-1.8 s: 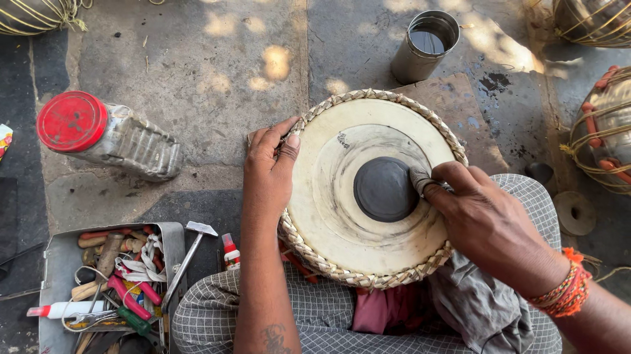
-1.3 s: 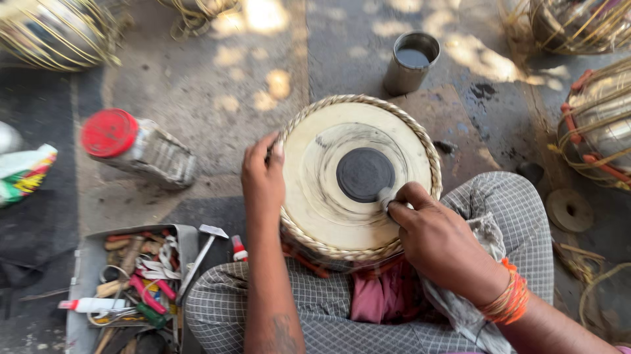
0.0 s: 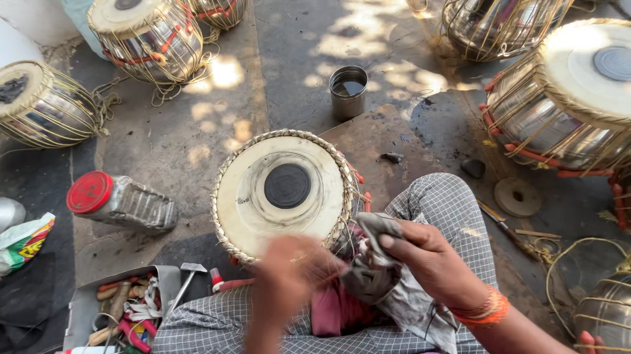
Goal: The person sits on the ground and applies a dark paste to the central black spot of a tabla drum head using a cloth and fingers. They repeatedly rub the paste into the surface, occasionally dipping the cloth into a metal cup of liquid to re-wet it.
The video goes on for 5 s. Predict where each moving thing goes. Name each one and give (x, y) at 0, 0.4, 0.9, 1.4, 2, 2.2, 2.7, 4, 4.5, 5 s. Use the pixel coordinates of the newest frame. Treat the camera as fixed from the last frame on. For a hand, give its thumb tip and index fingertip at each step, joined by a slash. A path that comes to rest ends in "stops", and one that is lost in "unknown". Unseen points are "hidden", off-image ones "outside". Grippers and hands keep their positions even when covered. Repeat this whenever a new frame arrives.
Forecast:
tabla drum with cream head and black spot: (286, 199) (295, 203) (310, 210) (314, 209) (312, 202) (311, 203) (304, 209) (296, 203) (302, 200) (312, 212)
grey stained cloth: (392, 277) (404, 262) (401, 255) (397, 280) (398, 269) (378, 271) (398, 253) stops
left hand: (328, 265)/(323, 260) (230, 187)/(221, 178) (245, 177)/(245, 165) (245, 177)/(244, 167) (239, 181)/(237, 172) (238, 183)/(235, 174) (234, 191)/(228, 181) (255, 183)/(252, 170) (255, 179)/(251, 165) (245, 189)/(242, 170)
right hand: (381, 240)/(360, 220) (349, 218)/(329, 199) (332, 173)/(310, 162) (346, 211)/(333, 200) (320, 227)/(302, 213) (337, 247)/(330, 241) (415, 215)/(416, 203) unknown

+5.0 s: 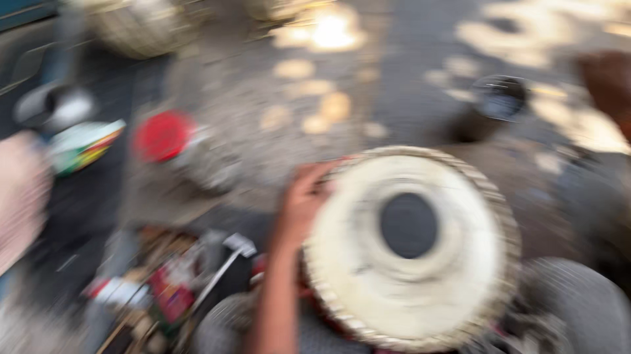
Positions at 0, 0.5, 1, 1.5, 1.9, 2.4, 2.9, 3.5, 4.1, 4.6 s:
tabla drum with cream head and black spot: (409, 248) (386, 246) (391, 238) (403, 236) (410, 233) (415, 238) (422, 244) (415, 246) (415, 247) (410, 239)
small dark scraper: hidden hidden (597, 194) outside outside (616, 202) (474, 189) (458, 191) (452, 208) (477, 241)
left hand: (335, 186)/(339, 161) (327, 181)/(328, 162) (311, 187)/(306, 174) (346, 165)/(339, 139) (336, 175)/(333, 152) (358, 167)/(358, 144) (355, 172)/(353, 152) (352, 174)/(352, 152) (352, 172)/(352, 154) (342, 172)/(335, 161)

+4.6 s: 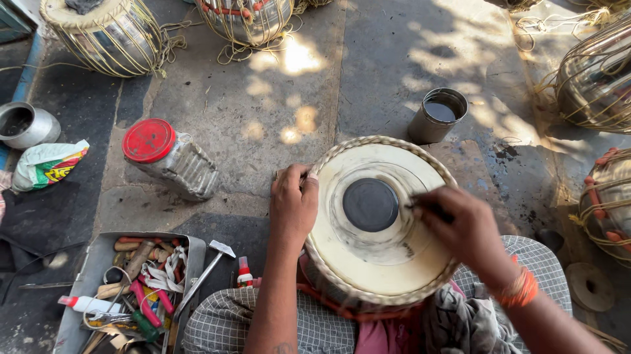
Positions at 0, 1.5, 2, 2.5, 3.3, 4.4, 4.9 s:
small dark scraper: (430, 208) (396, 178) (398, 194) (422, 214) (414, 234) (407, 199) (430, 218)
left hand: (316, 171)/(309, 164) (331, 167)/(329, 148) (328, 171)/(328, 152) (314, 172)/(306, 160) (323, 170)/(323, 151) (323, 170)/(324, 148) (311, 171)/(308, 154)
right hand: (414, 217)/(411, 202) (388, 187)/(383, 175) (389, 198)/(382, 187) (411, 223)/(408, 208) (406, 236)/(404, 224) (399, 204)/(391, 192) (414, 221)/(412, 211)

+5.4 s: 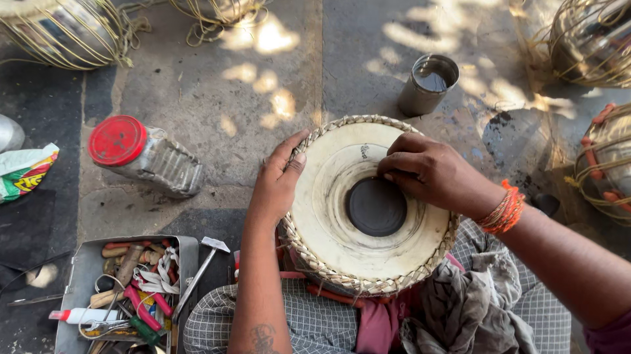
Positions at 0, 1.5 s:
small dark scraper: (396, 175) (420, 220)
right hand: (391, 180)/(381, 168) (419, 225)/(415, 211)

